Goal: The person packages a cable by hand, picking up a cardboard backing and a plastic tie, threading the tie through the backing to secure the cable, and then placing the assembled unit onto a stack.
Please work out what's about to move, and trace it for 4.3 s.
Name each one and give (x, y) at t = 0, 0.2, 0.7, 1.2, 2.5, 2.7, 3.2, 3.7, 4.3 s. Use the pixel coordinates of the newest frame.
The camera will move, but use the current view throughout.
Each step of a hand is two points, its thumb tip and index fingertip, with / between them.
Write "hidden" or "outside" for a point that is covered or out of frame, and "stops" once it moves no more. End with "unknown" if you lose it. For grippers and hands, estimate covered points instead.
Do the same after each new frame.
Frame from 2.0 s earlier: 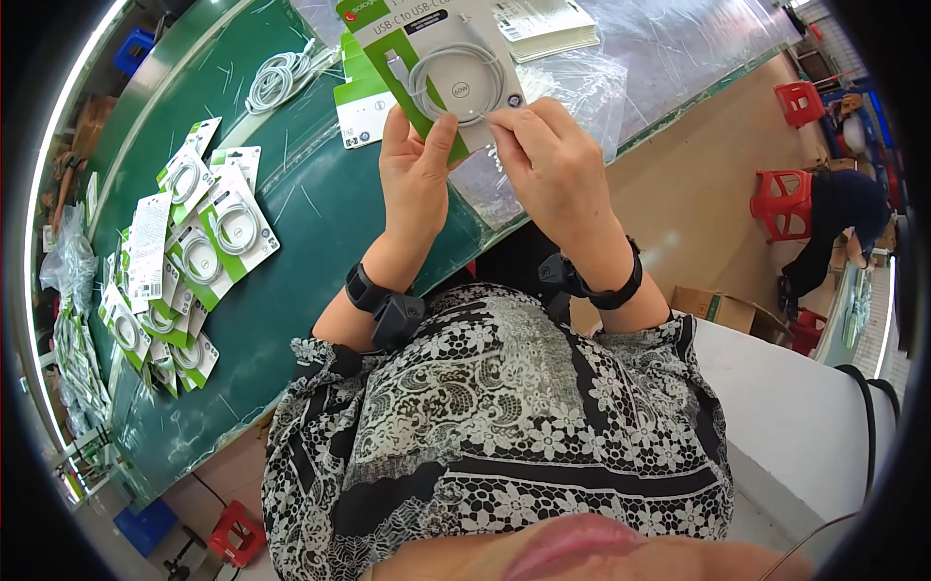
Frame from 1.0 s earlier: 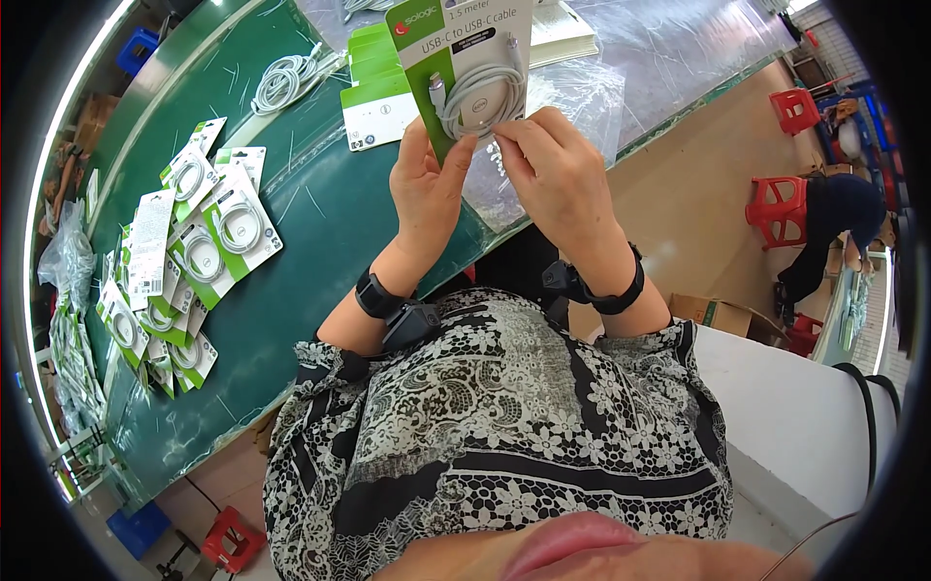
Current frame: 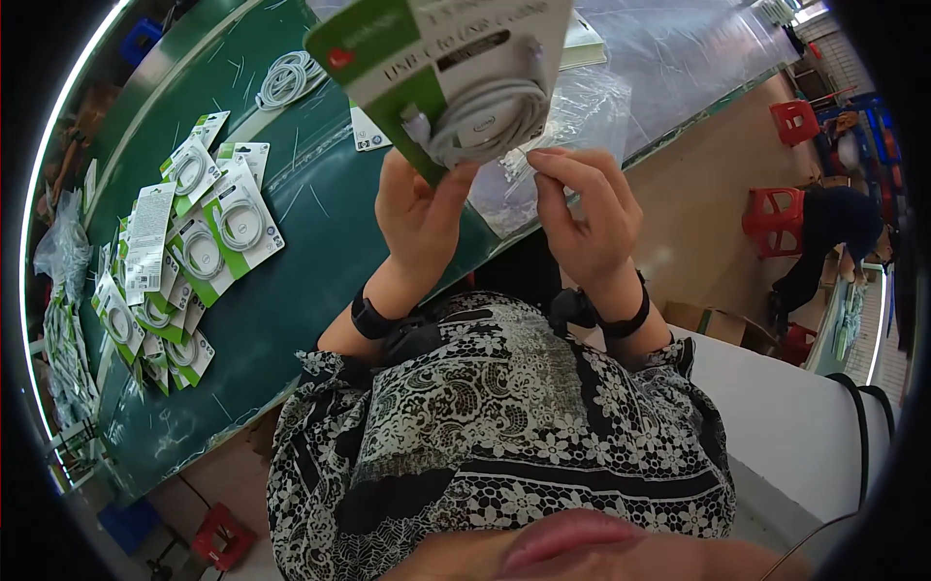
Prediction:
green and white card with coiled cable attached: (463, 80) (437, 75) (444, 74) hidden (592, 239) (598, 242) (445, 71) (465, 75) (524, 128)
white plastic zip tie: (521, 151) (500, 159) (488, 168) (492, 167) (479, 205) (469, 177) (493, 131) (484, 135) (433, 107)
left hand: (470, 172)/(444, 136) (450, 149)/(422, 108) (446, 140)/(432, 98) unknown
right hand: (540, 175)/(538, 155) (528, 172)/(525, 157) (517, 178)/(514, 166) (517, 176)/(514, 167) (621, 271)/(592, 184) (628, 297)/(611, 196) (524, 148)/(516, 134) (509, 148)/(499, 132) (545, 166)/(557, 122)

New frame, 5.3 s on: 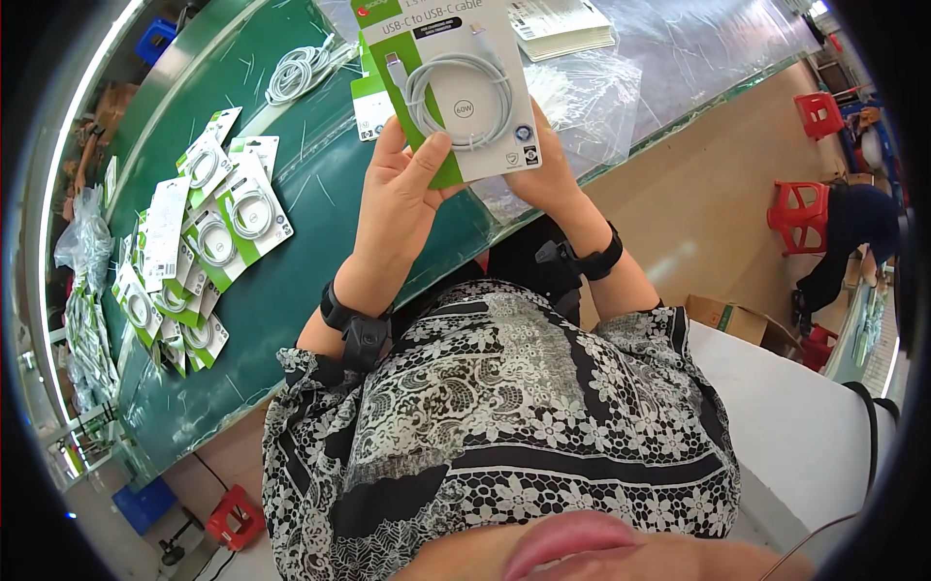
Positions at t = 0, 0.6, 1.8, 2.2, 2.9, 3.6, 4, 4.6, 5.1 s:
green and white card with coiled cable attached: (448, 81) (435, 86) (216, 181) stops
green and white backing card: (372, 107) (372, 107) (372, 107) (380, 78) (425, 105) (459, 242) (477, 271) (483, 181) (526, 158)
coiled white USB cable: (294, 74) (294, 74) (294, 74) (278, 85) (524, 88) (510, 217) (512, 245) (508, 143) (517, 147)
left hand: (438, 135)/(436, 101) (422, 137)/(419, 107) (283, 95)/(268, 98) (273, 98)/(263, 98) (407, 160)/(387, 119) (433, 290)/(430, 248) (429, 317)/(441, 284) (464, 151)/(458, 127) (486, 169)/(477, 140)
right hand: (488, 139)/(492, 102) (454, 142)/(445, 123) (437, 164)/(423, 130) (427, 163)/(418, 120) (536, 109)/(524, 112) (523, 231)/(512, 230) (529, 237)/(512, 238) (524, 147)/(513, 144) (524, 144)/(534, 133)

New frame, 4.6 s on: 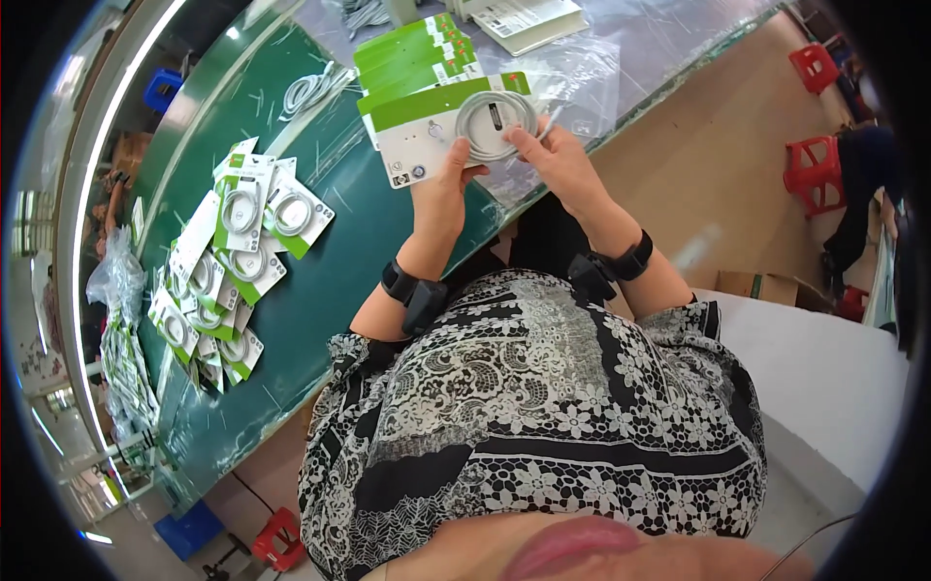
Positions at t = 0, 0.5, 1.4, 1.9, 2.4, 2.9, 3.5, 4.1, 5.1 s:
green and white backing card: (444, 131) (470, 115) (472, 111) (479, 118) (483, 96) (485, 97) (512, 117) (477, 109) (458, 112)
coiled white USB cable: (495, 125) (506, 126) (512, 119) (521, 118) (516, 115) (497, 117) (500, 123) (528, 92) (480, 109)
left hand: (461, 141)/(453, 122) (483, 155)/(473, 131) (467, 160)/(455, 141) (465, 164)/(456, 146) (483, 136)/(478, 117) (470, 141)/(461, 115) (465, 143)/(473, 130) (460, 140)/(469, 126) (460, 137)/(473, 118)
right hand: (515, 129)/(506, 130) (515, 128)/(525, 117) (527, 116)/(530, 120) (534, 114)/(538, 120) (522, 119)/(534, 131) (526, 142)/(513, 132) (527, 125)/(553, 82) (542, 111)/(542, 95) (505, 143)/(497, 131)

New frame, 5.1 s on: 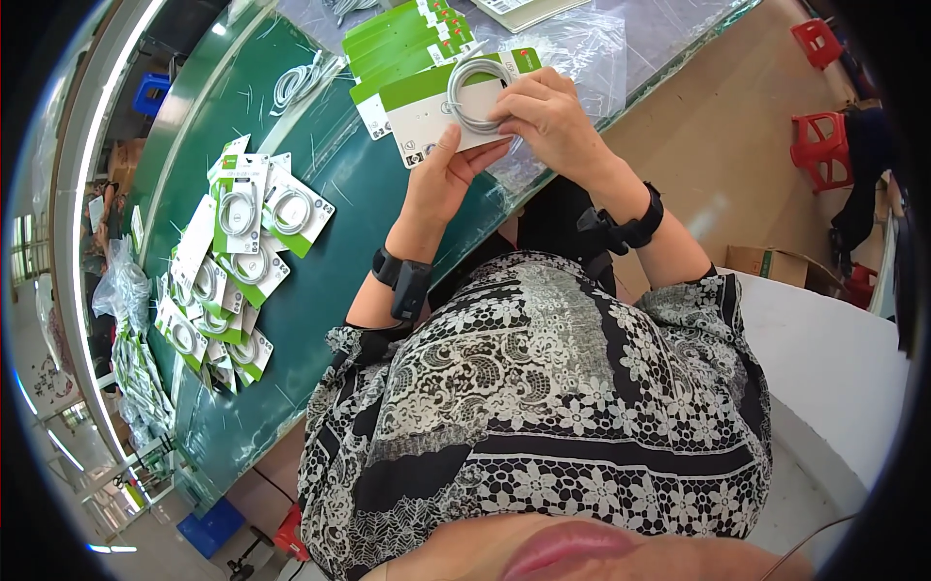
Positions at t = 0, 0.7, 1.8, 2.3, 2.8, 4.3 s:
green and white backing card: (458, 107) (475, 123) (474, 128) (465, 128) (439, 135) (438, 77)
coiled white USB cable: (482, 94) (471, 108) (471, 123) (472, 119) (455, 126) (422, 81)
left hand: (461, 122)/(473, 101) (471, 134)/(476, 112) (472, 142)/(474, 120) (463, 138)/(469, 118) (442, 141)/(435, 120) (399, 105)/(417, 85)
right hand: (509, 126)/(500, 114) (492, 134)/(485, 129) (489, 148)/(500, 136) (503, 138)/(500, 128) (492, 137)/(490, 126) (489, 128)/(493, 124)

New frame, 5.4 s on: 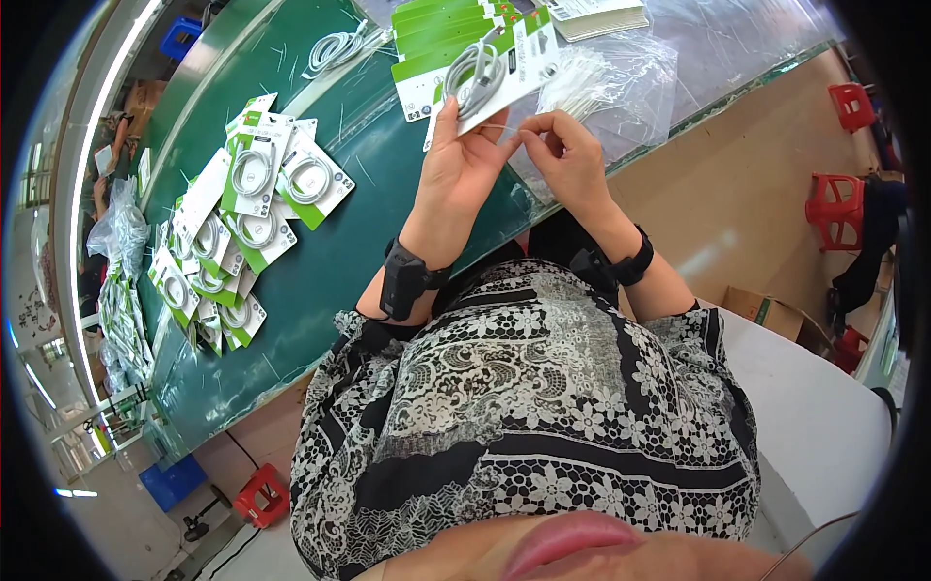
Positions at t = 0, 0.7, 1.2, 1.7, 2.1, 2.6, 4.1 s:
green and white backing card: (490, 76) (456, 70) (478, 68) (452, 60) (422, 51) (427, 53) (511, 52)
coiled white USB cable: (474, 78) (447, 69) (461, 73) (441, 71) hidden hidden (511, 49)
white plastic zip tie: (502, 128) (485, 122) (491, 123) (479, 119) (460, 114) (461, 118) hidden
left hand: (450, 98)/(472, 84) (434, 97)/(450, 98) (434, 101)/(458, 94) (430, 100)/(447, 93) (413, 95)/(423, 88) (416, 97)/(423, 100) (488, 80)/(494, 62)
right hand: (521, 134)/(525, 128) (520, 128)/(523, 121) (520, 127)/(525, 120) (518, 125)/(523, 119) (505, 121)/(509, 118) (503, 125)/(507, 123) (584, 112)/(585, 93)

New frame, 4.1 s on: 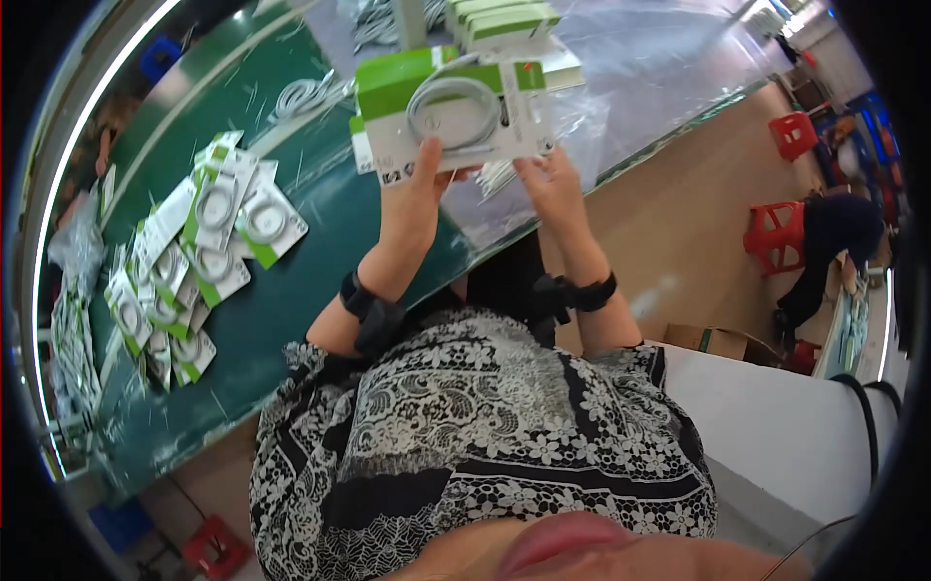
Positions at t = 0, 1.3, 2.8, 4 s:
green and white backing card: (454, 116) (431, 137) (504, 203) (400, 126)
coiled white USB cable: (454, 113) (444, 134) hidden (420, 125)
white plastic zip tie: hidden (443, 175) hidden (431, 148)
left hand: (433, 140)/(440, 125) (426, 164)/(421, 146) (448, 199)/(449, 172) (405, 152)/(397, 131)
right hand: (515, 169)/(516, 152) (464, 184)/(448, 177) (444, 227)/(437, 181) (438, 142)/(440, 136)

